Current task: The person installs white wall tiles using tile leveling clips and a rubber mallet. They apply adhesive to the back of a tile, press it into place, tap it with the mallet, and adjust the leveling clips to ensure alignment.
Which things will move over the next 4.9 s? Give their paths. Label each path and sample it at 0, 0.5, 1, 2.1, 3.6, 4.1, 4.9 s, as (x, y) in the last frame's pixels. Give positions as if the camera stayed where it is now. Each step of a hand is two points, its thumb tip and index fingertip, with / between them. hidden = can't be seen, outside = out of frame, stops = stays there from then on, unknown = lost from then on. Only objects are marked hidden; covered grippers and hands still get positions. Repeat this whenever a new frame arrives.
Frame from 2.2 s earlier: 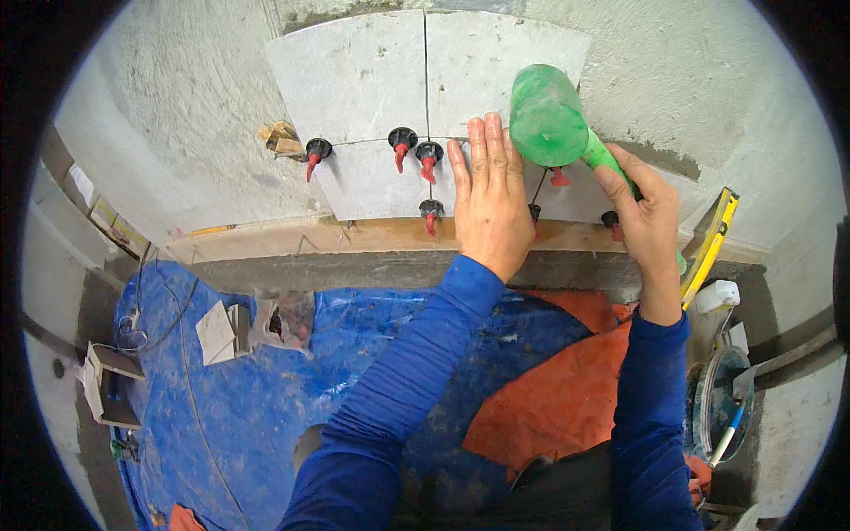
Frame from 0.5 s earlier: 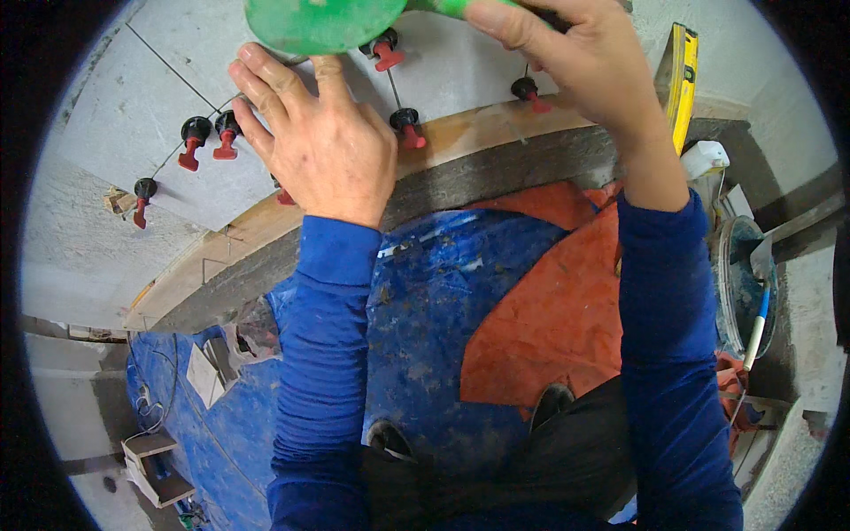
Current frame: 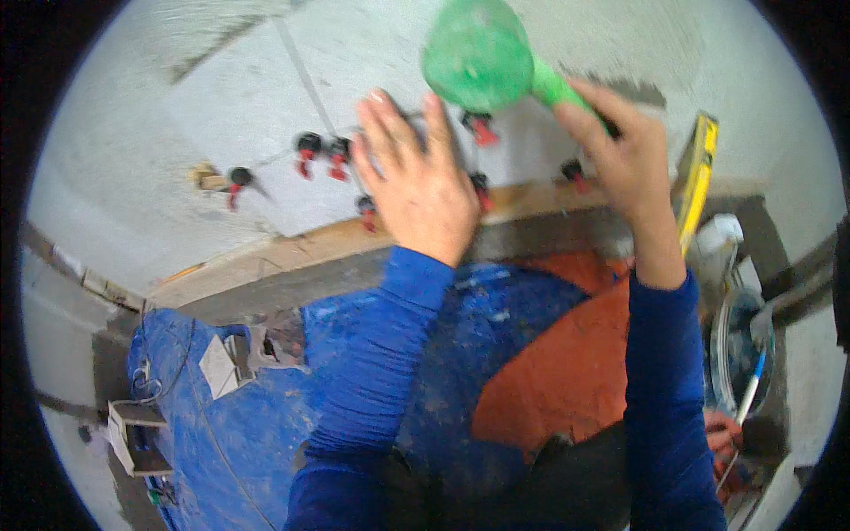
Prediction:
green rubber mallet: (534, 77) (486, 84) (483, 87) (482, 96) (539, 107) (546, 109) (530, 120)
left hand: (445, 157)/(431, 101) (455, 163)/(435, 108) (451, 155)/(416, 102) (447, 156)/(416, 99) (447, 156)/(405, 93) stops
right hand: (555, 110)/(560, 85) (501, 106)/(506, 83) (500, 117)/(503, 88) (483, 118)/(490, 90) (569, 80)/(505, 102) (577, 90)/(513, 107) (565, 99)/(497, 119)

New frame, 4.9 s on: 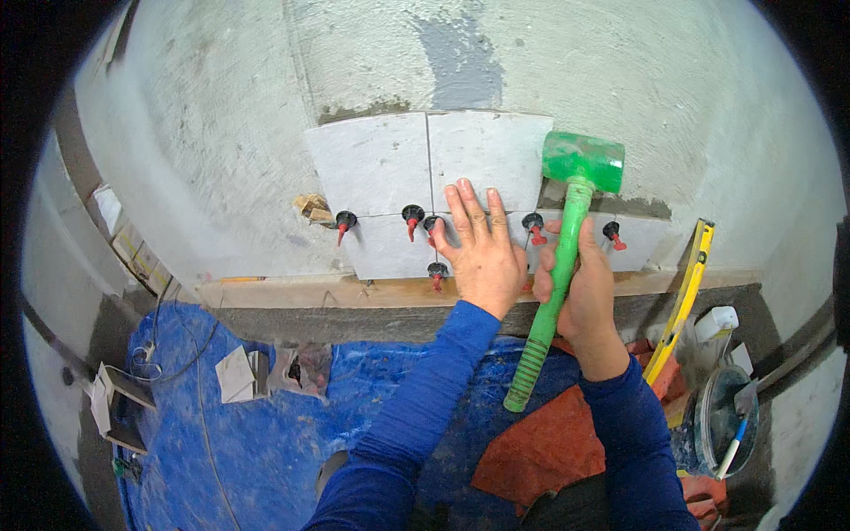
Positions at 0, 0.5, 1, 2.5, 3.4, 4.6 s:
green rubber mallet: (571, 231) (582, 222) (584, 224) (647, 198) (686, 218) (520, 452)
left hand: (511, 243)/(490, 193) (525, 236)/(499, 191) (523, 236)/(500, 192) (291, 178)/(274, 131) (311, 146)/(297, 140) (424, 183)/(395, 173)
right hand: (596, 219)/(549, 227) (604, 216)/(564, 222) (606, 217)/(567, 223) (686, 182)/(628, 164) (727, 190)/(669, 171) (531, 457)/(525, 446)

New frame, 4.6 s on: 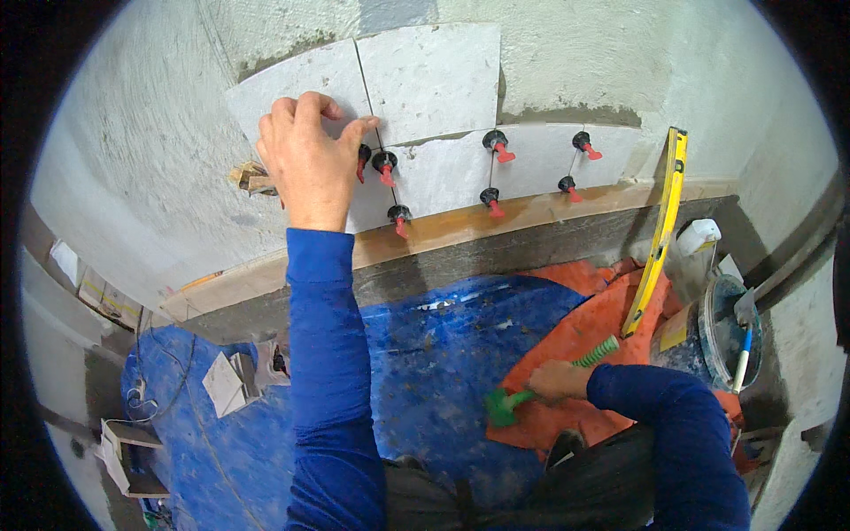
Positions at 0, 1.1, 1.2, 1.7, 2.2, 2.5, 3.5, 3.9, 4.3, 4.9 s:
green rubber mallet: (527, 394) (481, 144) (480, 144) (505, 380) (515, 400) stops
left hand: (365, 119)/(329, 115) (375, 118)/(326, 118) (374, 119)/(324, 118) (263, 85)/(228, 102) (315, 89)/(295, 96) (457, 179)/(386, 156) (471, 174)/(429, 138) (465, 173)/(441, 146) (456, 175)/(436, 152) (678, 219)/(672, 190)
right hand: (539, 397)/(530, 387) (506, 173)/(508, 155) (506, 177)/(508, 157) (515, 384)/(512, 376) (522, 384)/(515, 376) (510, 360)/(502, 343) (506, 366)/(495, 350) (506, 354)/(496, 339) (519, 338)/(509, 323) (670, 340)/(670, 332)

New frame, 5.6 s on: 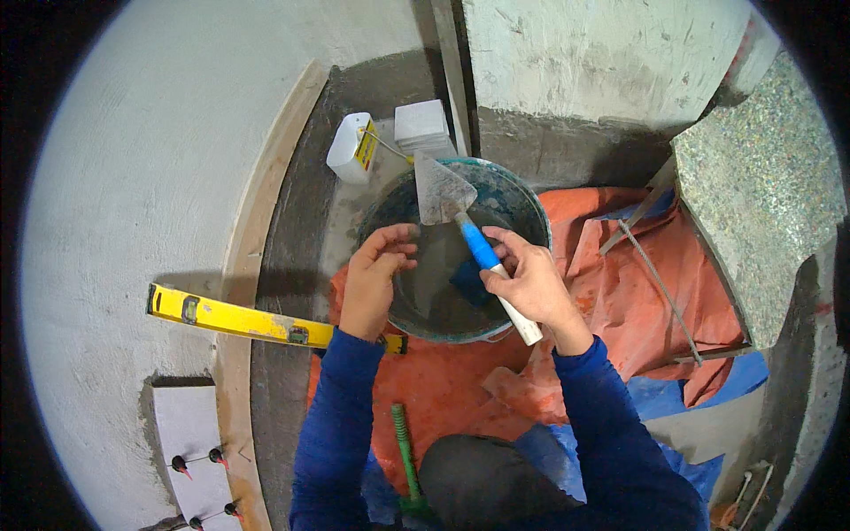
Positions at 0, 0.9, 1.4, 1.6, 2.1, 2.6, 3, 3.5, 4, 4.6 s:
trowel with blue and white handle: (473, 239) hidden hidden hidden outside hidden hidden hidden hidden hidden
left hand: (402, 260)/(412, 232) outside unknown
right hand: (490, 276)/(489, 233) (314, 297)/(314, 253) unknown

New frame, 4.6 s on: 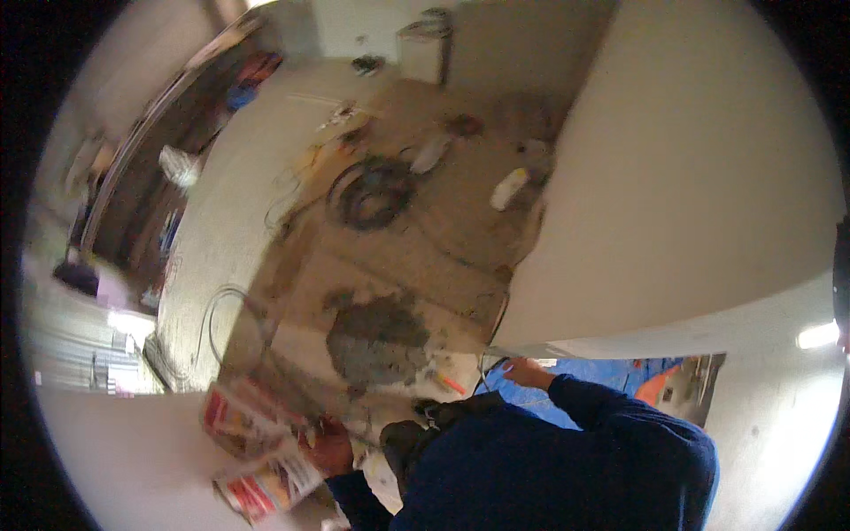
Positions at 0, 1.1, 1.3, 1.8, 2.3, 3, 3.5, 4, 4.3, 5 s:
square tile with grey back: hidden (524, 118) (524, 118) (524, 118) (523, 117) (435, 81) (373, 158) (378, 240) (391, 282) (506, 468)
left hand: (299, 430)/(313, 418) (350, 98)/(367, 100) (367, 101)/(383, 103) (413, 95)/(426, 98) (424, 96)/(436, 99) (406, 139)/(414, 130) (428, 210)/(426, 221) (442, 276)/(439, 280) (433, 307)/(434, 317) (569, 431)/(582, 429)
right hand: (504, 378)/(505, 371) (528, 251)/(528, 252) (533, 196)/(537, 197) (510, 107)/(507, 101) (513, 102)/(510, 102) (463, 63)/(458, 56) (394, 128)/(387, 122) (390, 203)/(383, 206) (408, 242)/(404, 248) (401, 472)/(387, 478)

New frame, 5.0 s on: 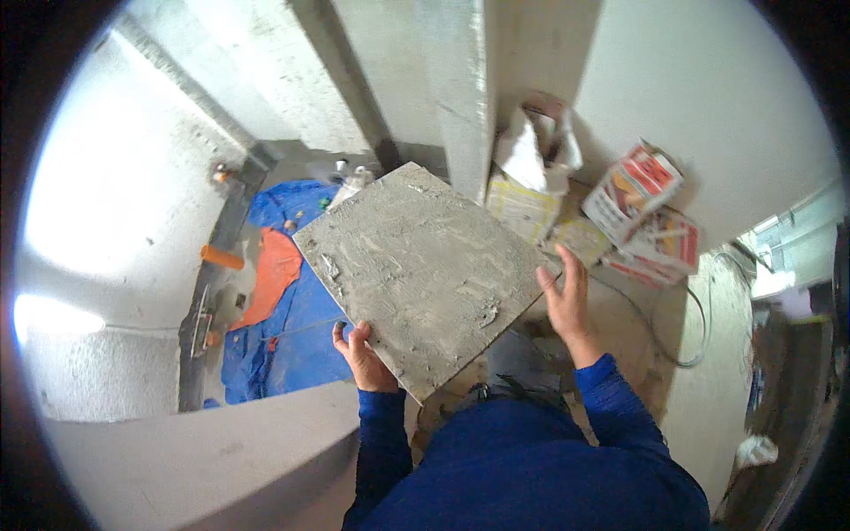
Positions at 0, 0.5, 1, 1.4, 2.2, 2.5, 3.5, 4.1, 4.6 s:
square tile with grey back: (422, 275) (392, 259) (411, 235) (390, 209) (446, 251) (460, 274) (481, 288) stops
trowel with orange handle: (487, 337) (487, 337) (487, 337) (487, 337) (487, 337) (487, 337) (494, 346) (460, 291) (461, 281)
left hand: (360, 328)/(342, 323) (327, 289)/(333, 289) (353, 229)/(360, 234) (338, 201)/(334, 190) (438, 219)/(438, 195) (453, 240)/(449, 223) (468, 238)/(469, 242) (461, 225)/(467, 238) (460, 225)/(467, 238)
right hand: (542, 271)/(552, 257) (466, 224)/(462, 227) (473, 227)/(467, 230) (397, 226)/(420, 224) (483, 307)/(481, 307) (464, 331)/(465, 337) (490, 344)/(497, 352) (451, 295)/(460, 297) (448, 284)/(457, 284)

